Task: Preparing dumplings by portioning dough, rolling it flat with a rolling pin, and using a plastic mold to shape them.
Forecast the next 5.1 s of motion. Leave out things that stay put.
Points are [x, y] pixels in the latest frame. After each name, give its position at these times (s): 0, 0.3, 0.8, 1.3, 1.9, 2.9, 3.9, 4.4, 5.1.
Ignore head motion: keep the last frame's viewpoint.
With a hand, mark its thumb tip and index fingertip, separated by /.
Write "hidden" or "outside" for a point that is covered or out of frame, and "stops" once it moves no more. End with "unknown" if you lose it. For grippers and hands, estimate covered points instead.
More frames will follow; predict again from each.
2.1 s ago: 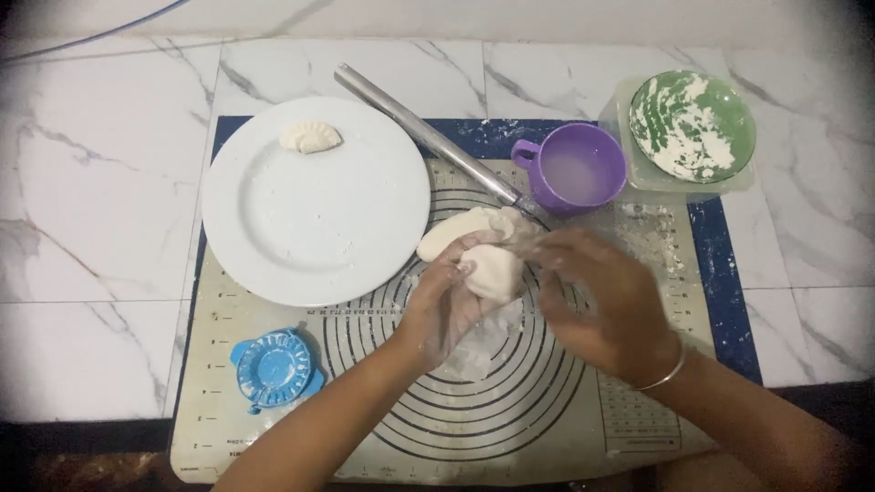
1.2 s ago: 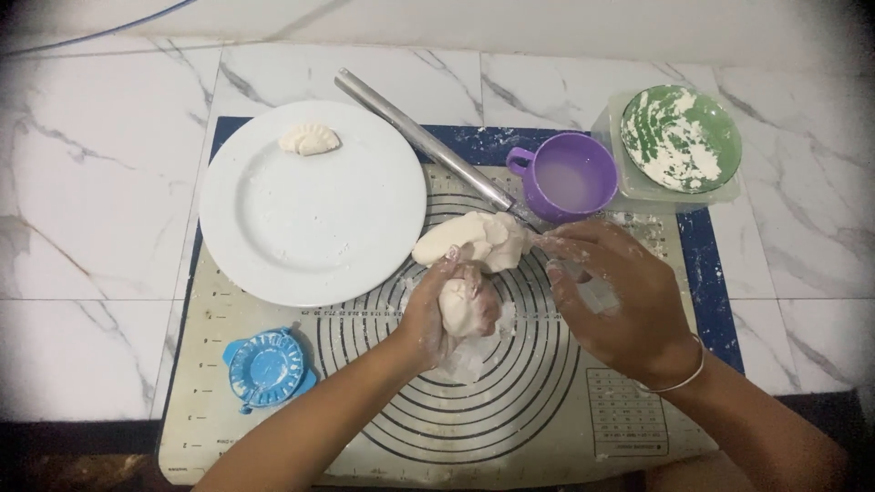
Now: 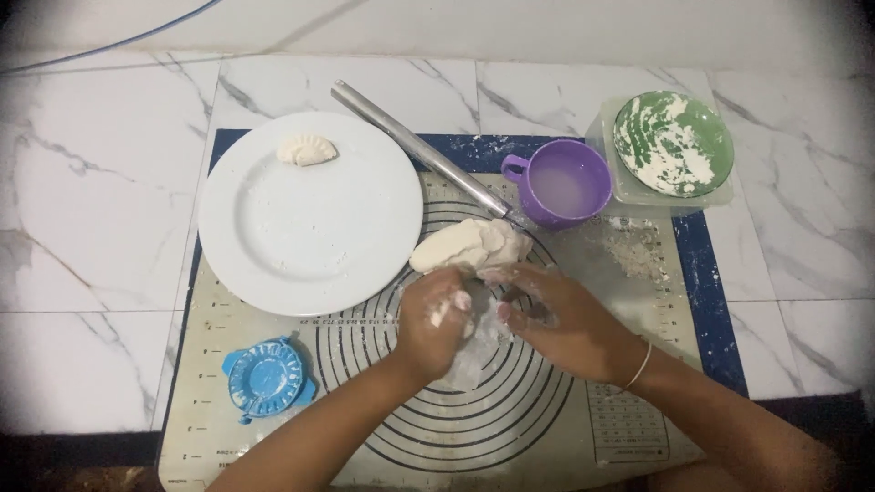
small piece of dough: [448, 313] [462, 329] [464, 341] [493, 336] [513, 332] [508, 344] [500, 333] stops
left hand: [475, 286]/[467, 316] [467, 290]/[465, 325] [471, 284]/[473, 335] [460, 323]/[480, 295] [433, 277]/[475, 276] [431, 276]/[471, 284] [434, 274]/[476, 291] [433, 274]/[477, 293] [446, 274]/[469, 298]
right hand: [501, 303]/[489, 276] [503, 290]/[488, 272] [490, 302]/[465, 290] [453, 340]/[442, 321] [497, 287]/[490, 330] [491, 301]/[509, 353] [547, 257]/[550, 240] [527, 233]/[548, 194] [518, 342]/[497, 318]

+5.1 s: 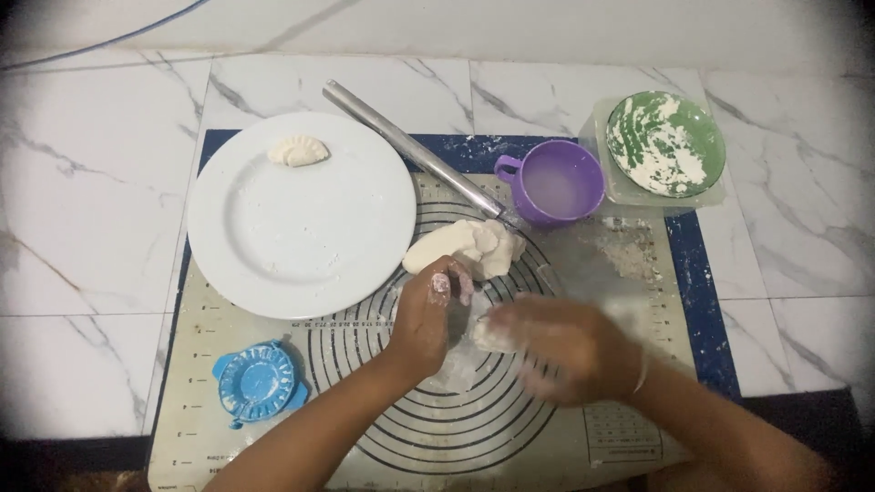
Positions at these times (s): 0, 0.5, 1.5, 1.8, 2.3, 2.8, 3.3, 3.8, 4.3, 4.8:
small piece of dough: [495, 333] [495, 336] [516, 330] [537, 301] [557, 316] [543, 329] [508, 338] [496, 354] [486, 369] [489, 359]
right hand: [517, 345]/[495, 321] [518, 373]/[501, 340] [482, 340]/[488, 316] [505, 311]/[503, 293] [520, 290]/[532, 337] [505, 312]/[533, 340] [526, 356]/[493, 298] [474, 373]/[479, 349] [452, 362]/[468, 350] [443, 347]/[465, 346]

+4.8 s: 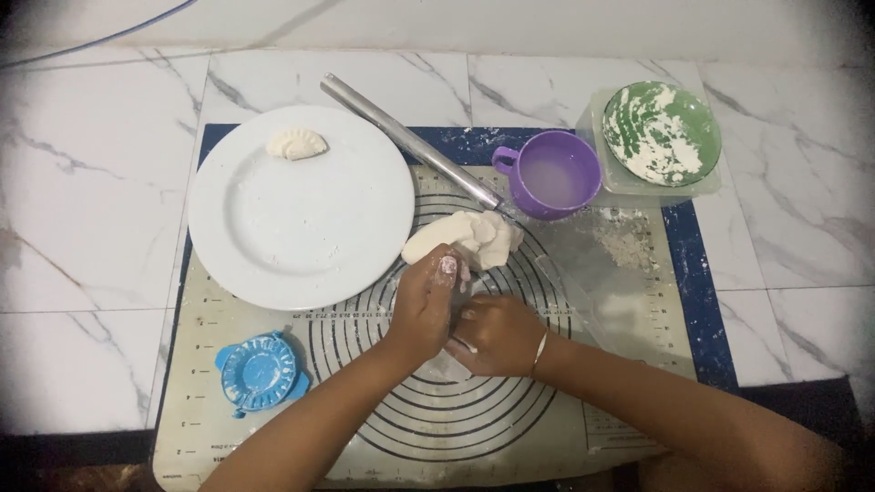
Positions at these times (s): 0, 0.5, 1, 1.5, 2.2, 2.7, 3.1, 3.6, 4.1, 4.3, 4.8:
small piece of dough: [489, 348] [492, 338] [495, 329] hidden hidden [489, 321] [496, 331] [478, 353] [470, 350] [466, 349] [458, 346]
right hand: [443, 336]/[465, 335] [483, 312]/[486, 309] [517, 343]/[493, 316] [465, 383]/[457, 344] [439, 350]/[458, 342] [478, 327]/[474, 316] [505, 350]/[492, 319] [462, 365]/[469, 332] [434, 342]/[453, 338] [436, 335]/[458, 336] [436, 328]/[460, 334]

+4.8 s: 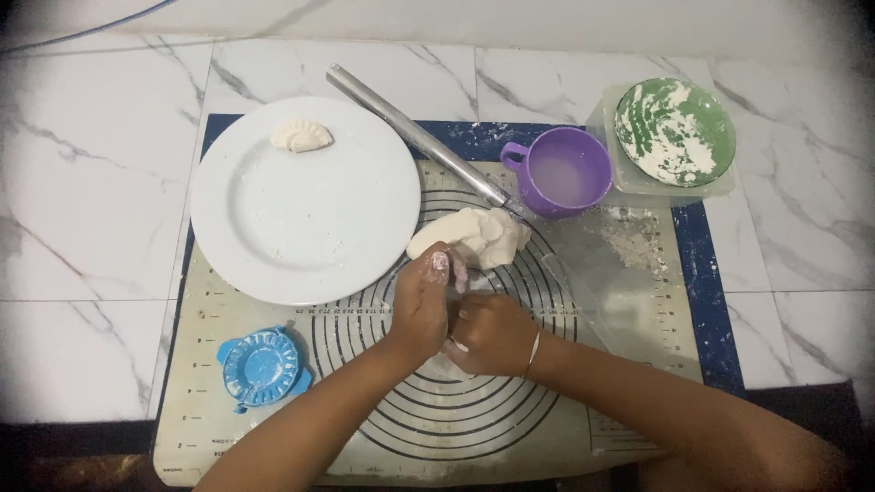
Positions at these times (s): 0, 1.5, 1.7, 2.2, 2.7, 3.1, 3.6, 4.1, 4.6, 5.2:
small piece of dough: [462, 346] [462, 295] [465, 310] [454, 303] [440, 290] [430, 251] [431, 265] [439, 269] [433, 268] [428, 269]
left hand: [434, 252]/[464, 283] [460, 252]/[481, 268] [466, 254]/[492, 303] [453, 248]/[463, 313] [432, 240]/[445, 301] [428, 250]/[414, 215] [413, 226]/[435, 215] [462, 246]/[470, 239] [452, 261]/[469, 228] [407, 221]/[434, 222]
right hand: [440, 328]/[464, 334] [536, 286]/[520, 273] [530, 288]/[516, 282] [527, 296]/[512, 292] [522, 296]/[506, 293] [522, 290]/[503, 287] [521, 293]/[503, 288] [514, 298]/[501, 294] [511, 309]/[500, 301] [509, 309]/[497, 304]

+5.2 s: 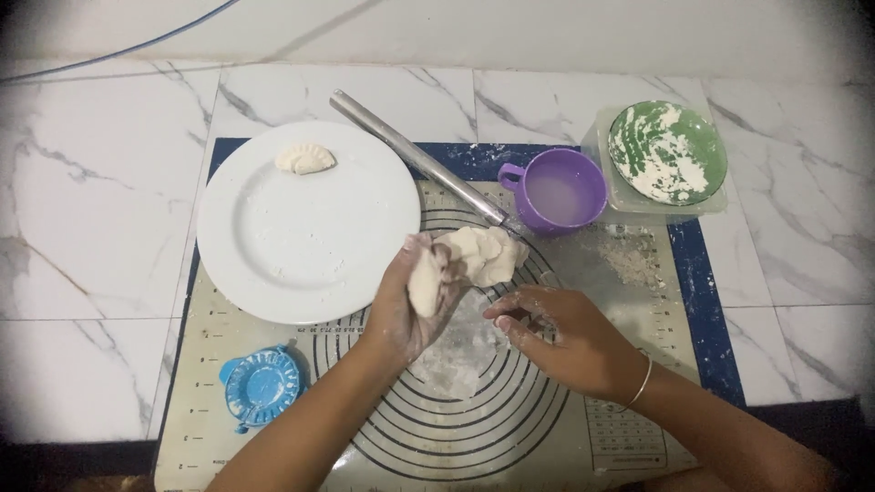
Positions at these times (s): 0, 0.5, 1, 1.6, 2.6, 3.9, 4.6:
small piece of dough: [425, 282] [430, 301] [440, 315] [431, 294] [495, 307] [586, 312] [539, 294]
left hand: [404, 234]/[431, 235] [411, 237]/[439, 277] [431, 254]/[453, 319] [408, 234]/[454, 281] [468, 296]/[509, 281] [452, 272]/[483, 272] [431, 258]/[463, 261]
right hand: [505, 320]/[494, 315] [502, 324]/[491, 320] [500, 326]/[488, 325] [497, 325]/[488, 325] [484, 328]/[498, 277] [607, 256]/[566, 321] [542, 256]/[518, 274]

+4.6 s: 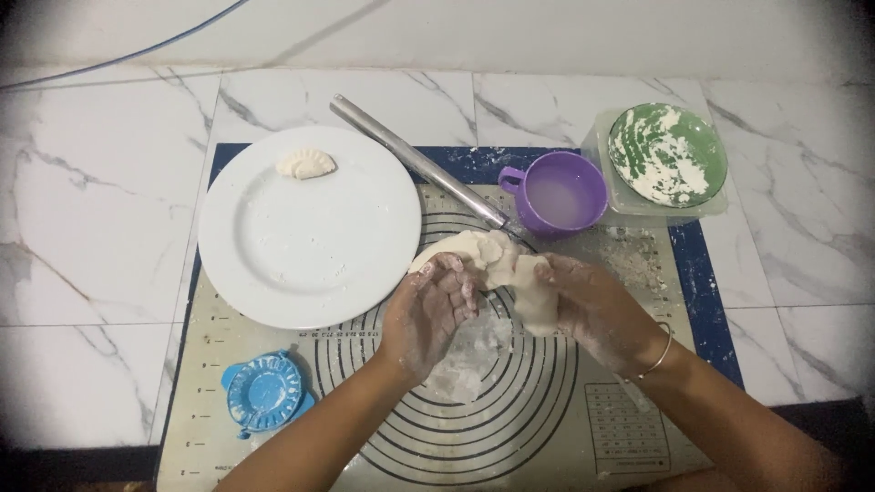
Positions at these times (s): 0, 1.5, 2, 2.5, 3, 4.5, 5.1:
small piece of dough: [535, 295] [519, 347] [481, 378] [476, 376] [479, 380] [479, 376] [480, 373]
metal rolling pin: [418, 161] [418, 161] [418, 161] [418, 161] [413, 162] [466, 365] [466, 379]
left hand: [427, 261]/[459, 263] [420, 258]/[450, 257] [422, 260]/[454, 253] [423, 259]/[452, 255] [417, 258]/[442, 254] [474, 333]/[457, 284] [486, 369]/[460, 290]
right hand: [537, 257]/[514, 276] [511, 321]/[493, 319] [483, 352]/[472, 328] [482, 368]/[479, 362] [490, 256]/[499, 270] [515, 360]/[520, 322] [519, 363]/[521, 307]

